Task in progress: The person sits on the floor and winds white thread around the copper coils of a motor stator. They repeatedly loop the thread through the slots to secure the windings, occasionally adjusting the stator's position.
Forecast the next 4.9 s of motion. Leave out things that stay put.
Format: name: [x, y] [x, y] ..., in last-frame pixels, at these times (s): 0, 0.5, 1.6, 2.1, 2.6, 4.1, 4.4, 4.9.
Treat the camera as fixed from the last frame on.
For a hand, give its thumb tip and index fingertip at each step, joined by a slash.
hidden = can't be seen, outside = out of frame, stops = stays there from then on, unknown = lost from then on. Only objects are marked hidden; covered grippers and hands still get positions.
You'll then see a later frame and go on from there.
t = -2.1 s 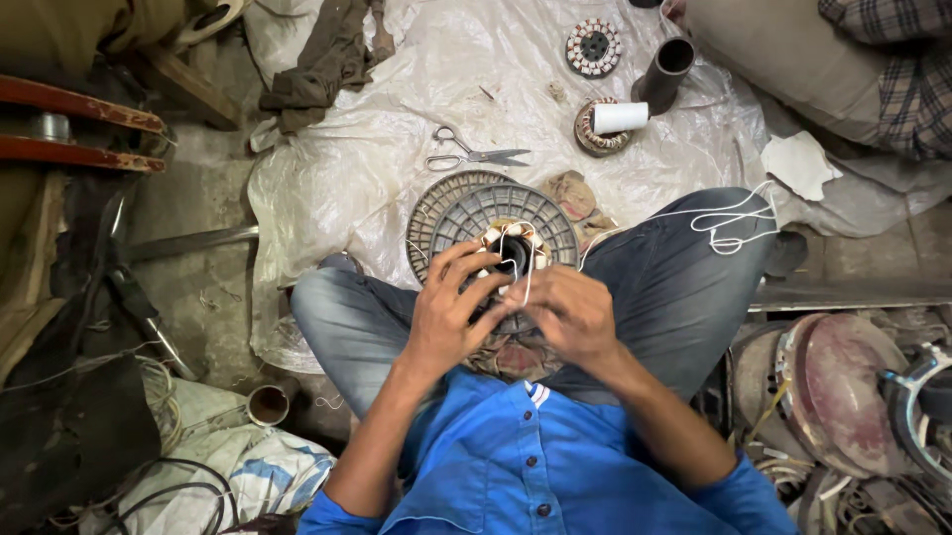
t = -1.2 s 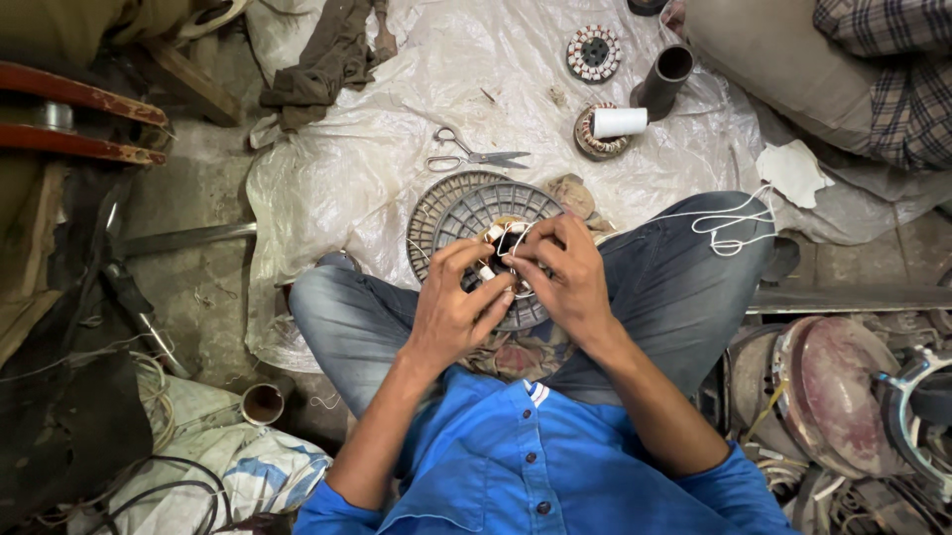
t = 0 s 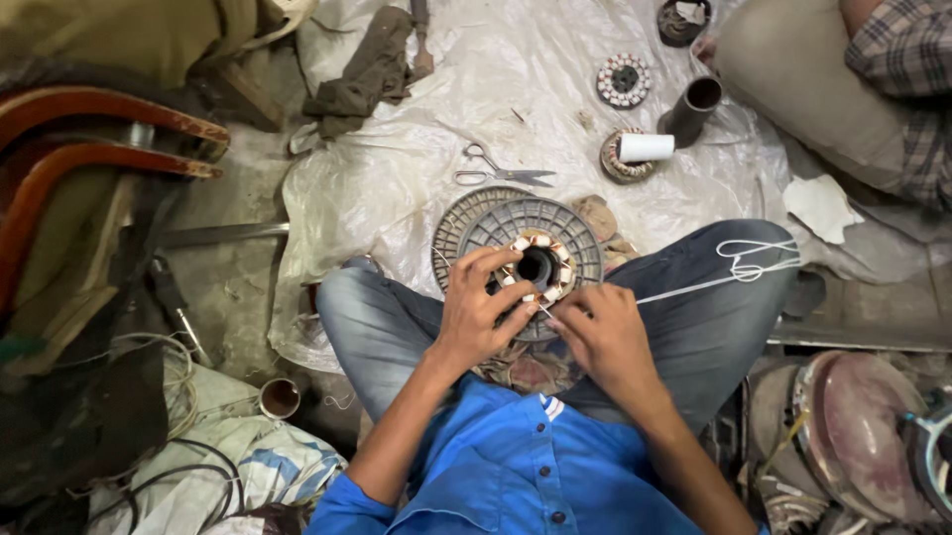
white thread: [699, 285] [712, 290] [710, 297] [715, 308] [712, 304] [740, 308] [569, 315] [680, 314]
left hand: [535, 305]/[532, 290] [529, 309]/[536, 286] [386, 281]/[305, 190] [535, 326]/[544, 298] [522, 318]/[541, 296] [569, 395]/[563, 347] [439, 367]/[448, 372] [502, 381]/[492, 328]
right hand: [549, 326]/[557, 315] [536, 354]/[539, 336] [539, 349]/[538, 346] [538, 375]/[535, 364] [516, 375]/[515, 371] [573, 371]/[569, 353] [620, 308]/[625, 294] [561, 367]/[560, 352]

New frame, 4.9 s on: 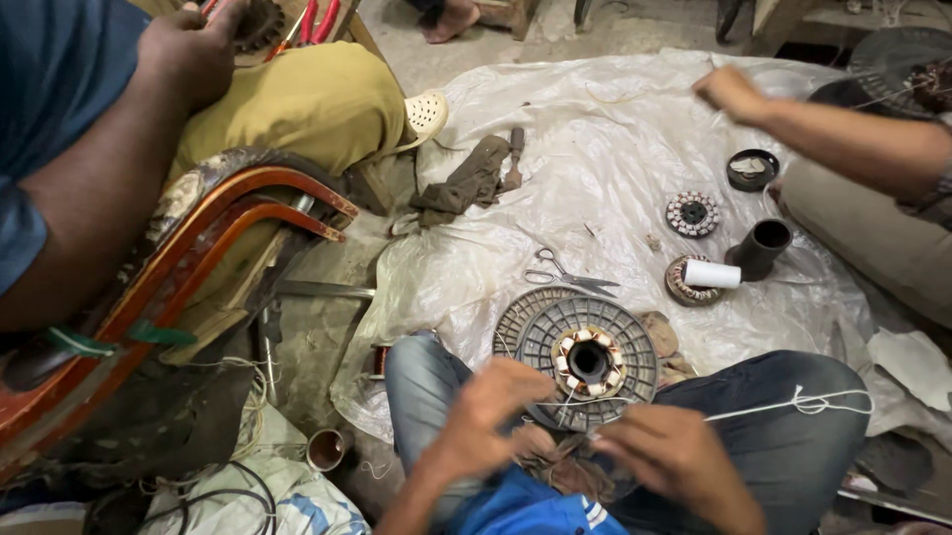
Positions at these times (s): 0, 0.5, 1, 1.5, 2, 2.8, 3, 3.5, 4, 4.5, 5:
white thread: [729, 415] [595, 389] [688, 415] [562, 382] [570, 433] [576, 407] [576, 408] [579, 399] [585, 393] stops
left hand: [548, 447]/[544, 396] [436, 374]/[450, 386] [566, 469]/[568, 426] [400, 382]/[412, 399] [511, 495]/[509, 481] [577, 420]/[572, 412] [563, 395]/[560, 390] [565, 392]/[567, 401] [576, 403]/[570, 399] [573, 391]/[565, 375] [586, 402]/[559, 383]
right hand: [607, 450]/[607, 434] [741, 403]/[748, 388] [579, 446]/[583, 432] [728, 386]/[730, 370] [807, 364]/[795, 357] [599, 420]/[601, 403] [601, 420]/[602, 403] [615, 403]/[617, 394] [625, 405]/[628, 396] [633, 384]/[638, 380] [629, 365]/[629, 362]

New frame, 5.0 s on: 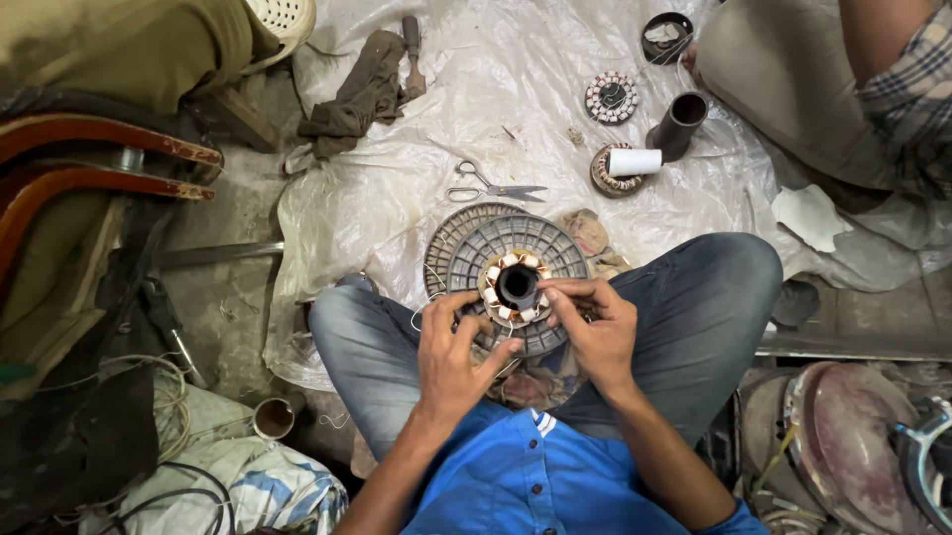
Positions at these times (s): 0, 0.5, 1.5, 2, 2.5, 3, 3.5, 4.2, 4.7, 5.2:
white thread: [509, 327] [499, 324] [497, 333] [503, 332] [467, 333] [624, 315] [656, 319] [645, 283] [659, 303] [597, 313]
left hand: [515, 340]/[486, 327] [496, 340]/[488, 333] [495, 341]/[492, 328] [509, 373]/[505, 345] [505, 386]/[518, 377] [472, 355]/[499, 359] [499, 359]/[518, 361] [498, 348]/[516, 352] [509, 349]/[525, 354] [516, 350]/[531, 353]
right hand: [554, 294]/[554, 291] [558, 285]/[557, 281] [529, 312]/[522, 295] [500, 396]/[497, 374] [534, 414]/[520, 377] [813, 263]/[850, 260] [566, 345]/[565, 331] [769, 266]/[781, 268] [564, 343]/[571, 330] [606, 301]/[627, 269]

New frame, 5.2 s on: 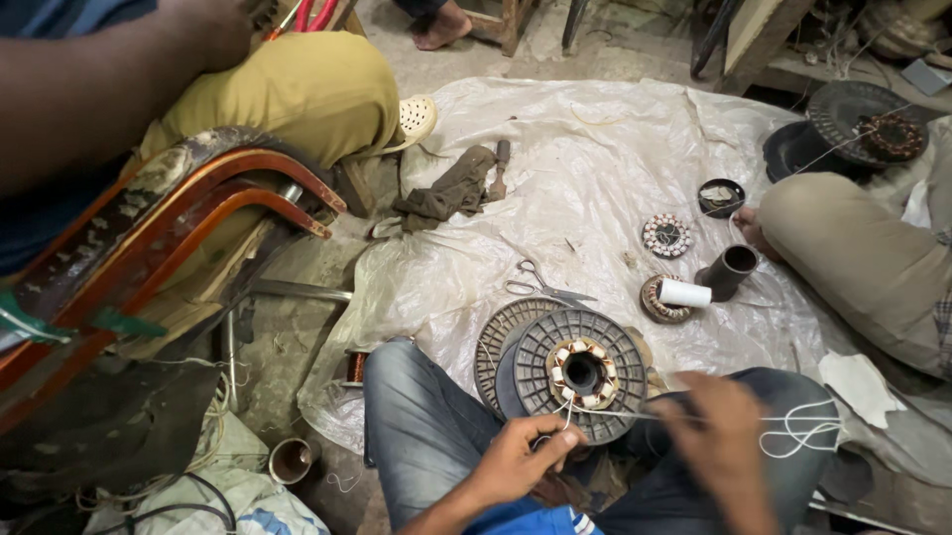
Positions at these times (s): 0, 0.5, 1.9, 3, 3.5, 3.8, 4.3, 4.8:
white thread: [654, 418] [678, 394] [669, 455] [761, 419] [743, 421] [739, 424] [741, 421] [753, 428]
left hand: [573, 435]/[585, 443] [571, 430]/[582, 429] [568, 416]/[570, 407] [575, 415]/[572, 401] [566, 418]/[575, 404] [554, 425]/[567, 411] [551, 428]/[565, 413] [567, 423]/[565, 408]
right hand: [661, 409]/[685, 382] [763, 381]/[773, 392] [674, 458]/[680, 451] [574, 429]/[578, 414] [578, 425]/[586, 420] [578, 429]/[584, 422] [573, 437]/[578, 431] [579, 415]/[587, 408]

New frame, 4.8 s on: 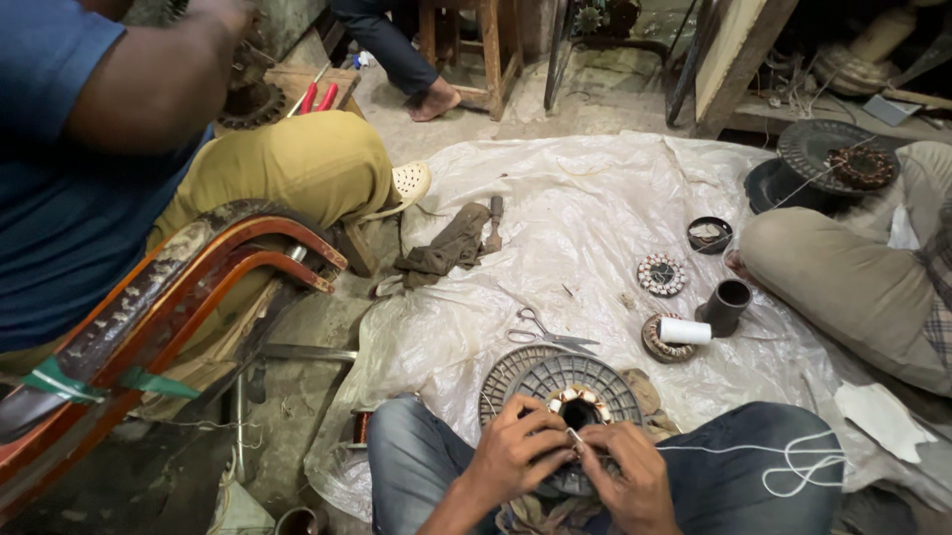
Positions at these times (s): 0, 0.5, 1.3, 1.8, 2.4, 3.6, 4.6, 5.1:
white thread: [751, 447] [753, 445] [753, 444] [745, 445] [756, 443] [767, 470] stops
right hand: [582, 447]/[588, 438] [584, 433]/[590, 421] [586, 432]/[593, 423] [593, 438]/[602, 413] [596, 476]/[609, 456] [578, 491]/[579, 488] [584, 487]/[586, 490] [615, 479]/[600, 497]

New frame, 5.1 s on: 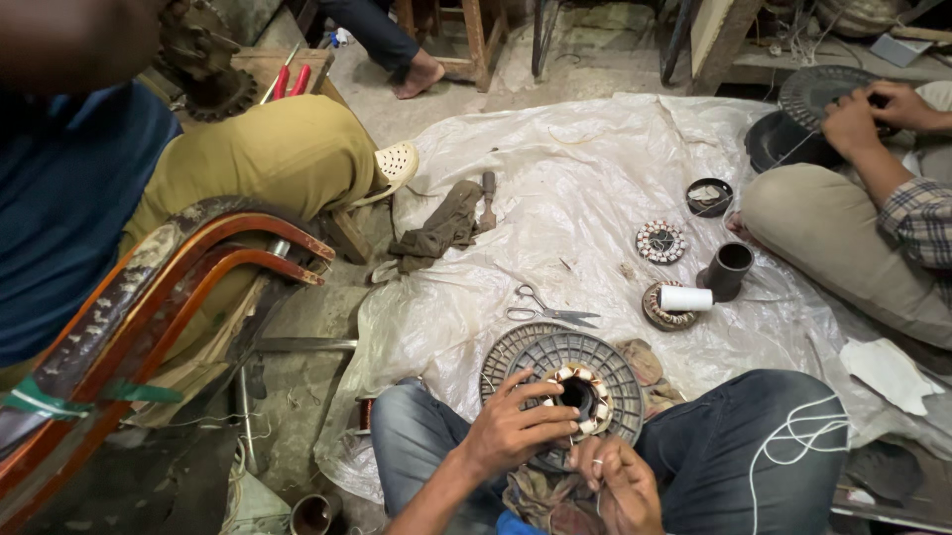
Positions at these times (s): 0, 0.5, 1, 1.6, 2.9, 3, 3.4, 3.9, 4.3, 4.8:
white thread: [766, 443] [765, 440] [750, 450] [760, 449] [731, 524] [729, 531] [746, 448] [745, 494] [721, 487] [711, 481]
left hand: [556, 437]/[571, 427] [559, 429]/[571, 414] [562, 435]/[564, 396] [579, 477]/[576, 459] [623, 523]/[618, 504] [648, 523]/[645, 496] [662, 482]/[662, 455] [640, 533]/[638, 523] [608, 528]/[612, 515] [573, 518]/[585, 503]
right hand: [613, 455]/[598, 474] [588, 471]/[585, 481] [577, 501]/[579, 500] [597, 488]/[606, 473] [807, 387]/[823, 402] [806, 398]/[808, 405] [690, 465]/[681, 457] outside/[950, 388] [844, 385]/[836, 365] [902, 399]/[897, 374]

